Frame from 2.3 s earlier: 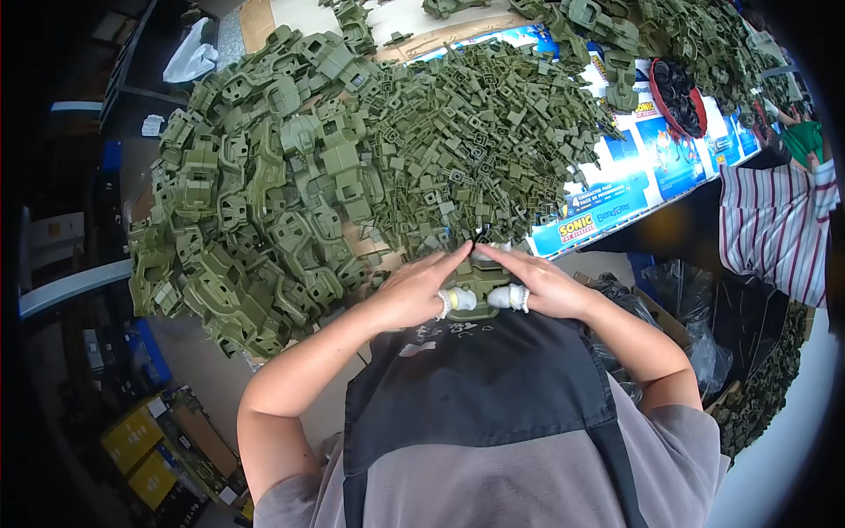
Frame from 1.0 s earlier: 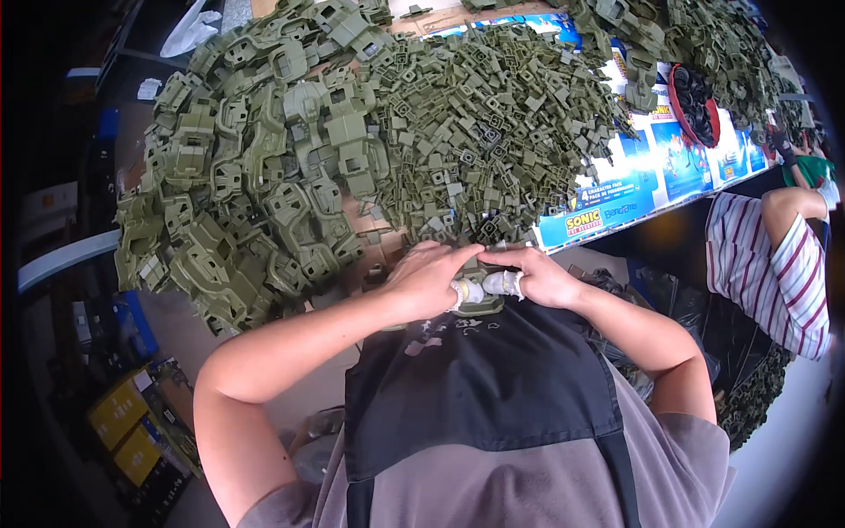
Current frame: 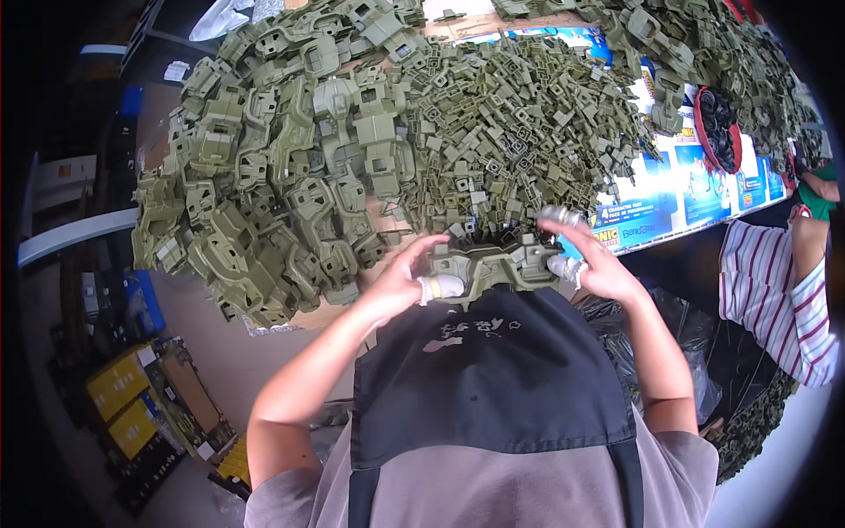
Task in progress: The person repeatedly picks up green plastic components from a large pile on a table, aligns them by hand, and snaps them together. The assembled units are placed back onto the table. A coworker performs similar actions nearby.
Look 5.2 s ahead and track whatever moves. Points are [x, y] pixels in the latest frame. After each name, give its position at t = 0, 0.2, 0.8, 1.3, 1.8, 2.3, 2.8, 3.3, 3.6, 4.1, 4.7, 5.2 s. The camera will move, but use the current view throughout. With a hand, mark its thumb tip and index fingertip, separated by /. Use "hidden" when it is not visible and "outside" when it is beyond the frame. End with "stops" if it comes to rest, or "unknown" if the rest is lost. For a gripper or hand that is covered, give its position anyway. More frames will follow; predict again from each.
green toy truck body assembly: [494, 268] [467, 277] [462, 276] [457, 288] [465, 272] [475, 283] [494, 256] [490, 270] [510, 255] [529, 179] hidden hidden
green toy truck body shell: hidden hidden hidden hidden hidden hidden hidden hidden hidden hidden [236, 252] [452, 249]
left hand: [453, 289]/[451, 235] [459, 299]/[448, 235] [457, 270]/[447, 230] [437, 260]/[452, 250] [459, 293]/[447, 228] [461, 308]/[466, 232] [484, 275]/[450, 189] [484, 272]/[484, 223] [460, 324]/[435, 214] [481, 238]/[436, 156] [279, 253]/[194, 249] [426, 268]/[450, 257]
right hand: [550, 263]/[545, 221] [459, 289]/[447, 234] [485, 301]/[470, 229] [500, 296]/[461, 247] [487, 304]/[467, 221] [481, 308]/[474, 238] [499, 258]/[476, 207] [522, 263]/[510, 203] [556, 276]/[555, 223] [588, 216]/[589, 179] [642, 98]/[641, 82] [462, 231]/[433, 208]

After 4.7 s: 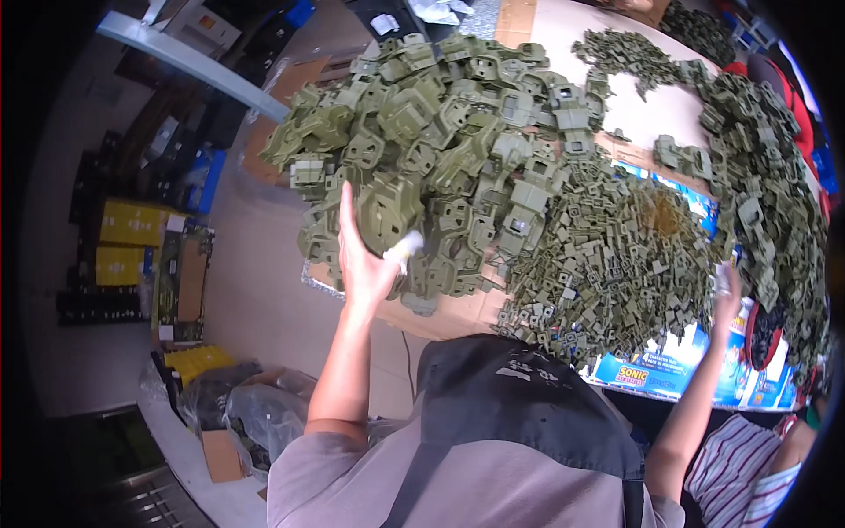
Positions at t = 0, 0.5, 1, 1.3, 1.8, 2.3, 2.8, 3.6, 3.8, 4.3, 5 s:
green toy truck body shell: [388, 214] [541, 320] [545, 295] [477, 278] [515, 299] [523, 322] [526, 334] [508, 290] [516, 294] [502, 285] [537, 321]
green plastic truck insert: hidden hidden hidden [564, 290] [573, 313] hidden hidden [573, 278] [589, 269] [570, 292] [570, 292]
left hand: [421, 240]/[353, 184] [518, 322]/[541, 325] [519, 336]/[516, 266] [457, 260]/[489, 260] [523, 289]/[524, 268] [542, 328]/[557, 296] [530, 351]/[552, 314] [494, 270]/[513, 263] [510, 277]/[517, 262] [495, 265]/[512, 265] [541, 293]/[550, 303]
right hand: [722, 279]/[728, 266] [555, 311]/[540, 281] [551, 340]/[573, 289] [572, 302]/[587, 272] [618, 279]/[627, 274] [591, 340]/[576, 309] [578, 348]/[566, 323] [582, 330]/[598, 301] [582, 327]/[601, 299] [619, 269]/[633, 264] [567, 379]/[554, 360]

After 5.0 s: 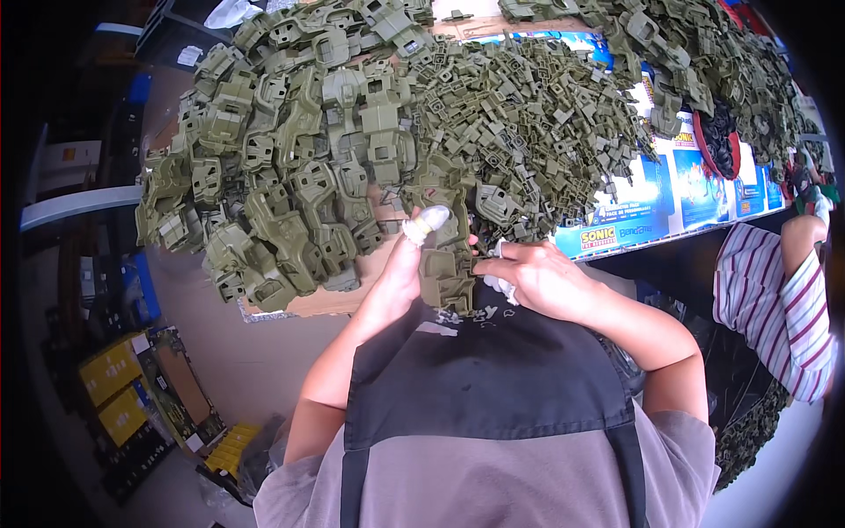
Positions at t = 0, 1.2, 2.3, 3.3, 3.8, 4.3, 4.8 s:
green toy truck body shell: [445, 238] [384, 210] [399, 206] [392, 203] [495, 270] [484, 280] [484, 275]
green plastic truck insert: [491, 202] [491, 202] [417, 186] hidden hidden hidden hidden
left hand: [434, 207]/[455, 212] [367, 196]/[383, 186] [416, 215]/[381, 197] [382, 209]/[372, 188] [476, 276]/[503, 226] [465, 276]/[491, 235] [474, 284]/[490, 234]
right hand: [512, 280]/[486, 268] [492, 228]/[474, 186] [476, 245]/[467, 203] [471, 245]/[464, 199] [509, 276]/[505, 233] [500, 272]/[492, 247] [507, 271]/[491, 248]

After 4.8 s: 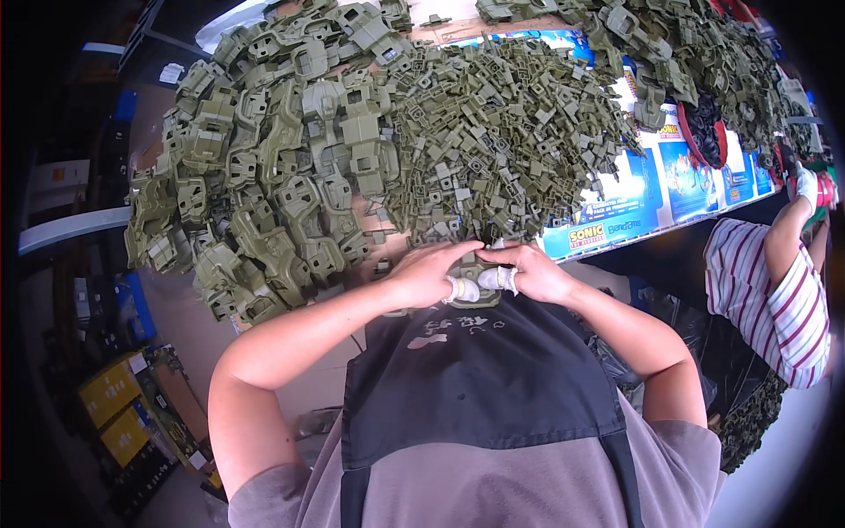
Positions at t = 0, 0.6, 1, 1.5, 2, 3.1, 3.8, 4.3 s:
green toy truck body shell: [473, 281] [467, 264] [460, 272] [482, 257] [488, 270] [484, 263] [495, 263] [477, 217]
left hand: [463, 290]/[476, 240] [430, 283]/[422, 232] [440, 290]/[431, 235] [463, 271]/[465, 218] [458, 272]/[446, 234] [453, 264]/[460, 224] [462, 260]/[463, 225] [478, 234]/[462, 161]
right hand: [495, 275]/[479, 253] [520, 271]/[512, 229] [450, 280]/[425, 218] [485, 256]/[455, 204] [480, 261]/[442, 222] [480, 257]/[453, 212] [470, 247]/[448, 217] [508, 224]/[500, 143]

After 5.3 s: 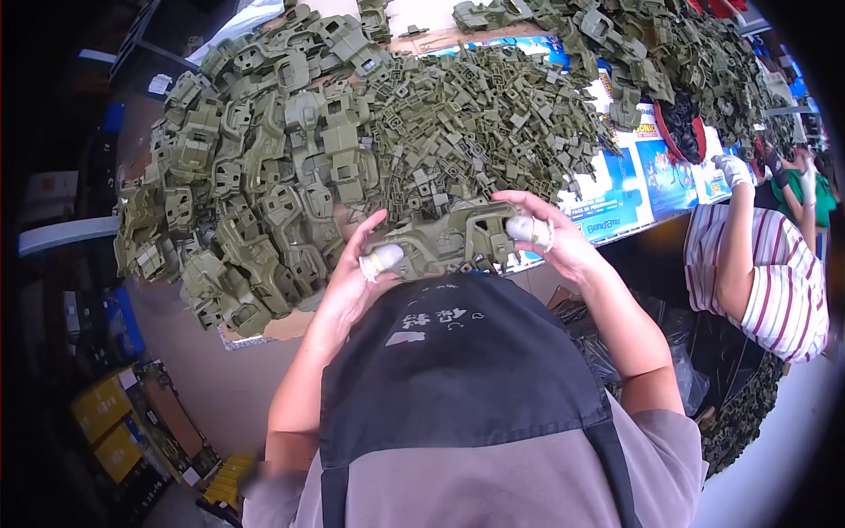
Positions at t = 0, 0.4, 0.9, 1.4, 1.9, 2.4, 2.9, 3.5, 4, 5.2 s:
green toy truck body shell: [446, 242] [449, 235] [454, 243] [443, 267] [457, 265] [641, 97] hidden hidden hidden hidden
green toy truck body shell: hidden hidden hidden hidden [341, 40] [341, 40] [335, 37] [312, 38] [265, 54] hidden
heap of small green plastic parts: [482, 128] [482, 128] [482, 128] [482, 128] [482, 128] [482, 128] [482, 128] [473, 133] [465, 126] [489, 136]
left hand: [397, 255]/[383, 212] [394, 245]/[386, 209] [465, 279]/[460, 260] [488, 310]/[477, 258] [432, 301]/[395, 230] [385, 172]/[369, 138] [374, 61]/[313, 56] [306, 60]/[283, 49] [337, 82]/[336, 74] [447, 95]/[451, 83]
right hand: [513, 222]/[495, 198] [503, 266]/[501, 193] [469, 282]/[491, 206] [485, 288]/[488, 230] [498, 272]/[492, 229] [673, 106]/[686, 125] [466, 45]/[455, 29] [415, 94]/[405, 86] [413, 104]/[413, 94] [517, 51]/[516, 45]

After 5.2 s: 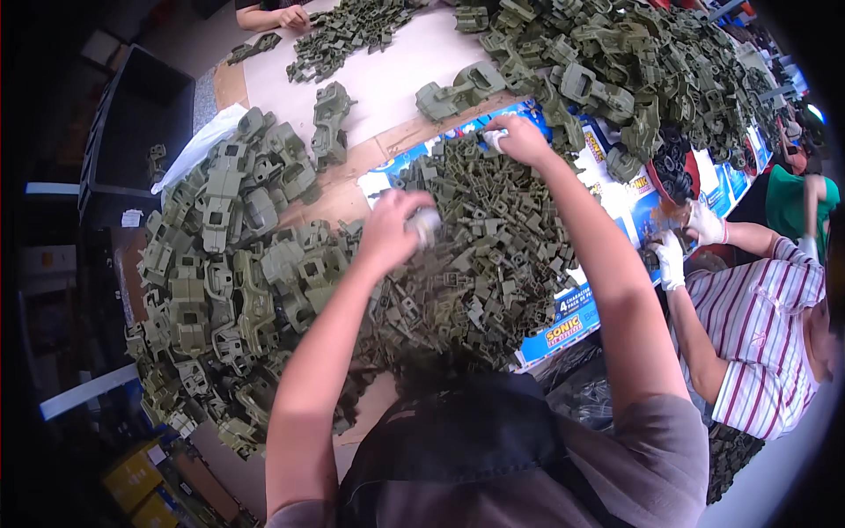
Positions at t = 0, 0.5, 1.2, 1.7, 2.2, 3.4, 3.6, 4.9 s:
green toy truck body: [330, 124] [330, 124] [381, 160] [366, 147] stops
green toy truck body shell: hidden hidden hidden hidden hidden [244, 439] [245, 428] [348, 371]
heap of small green plastic parts: [475, 244] [487, 251] [466, 250] [466, 267] [478, 270] [473, 238] stops
left hand: [425, 223]/[426, 205] [433, 238]/[427, 212] [339, 172]/[358, 133] [392, 206]/[394, 172] [417, 235]/[415, 219] [271, 438]/[234, 452] [274, 426]/[234, 442] [377, 405]/[324, 382]
right hand: [491, 138]/[489, 128] [451, 224]/[432, 191] [446, 124]/[430, 96] [437, 165]/[446, 143] [448, 257]/[441, 236] [545, 358]/[519, 346] [508, 362]/[486, 354] [443, 370]/[446, 318]

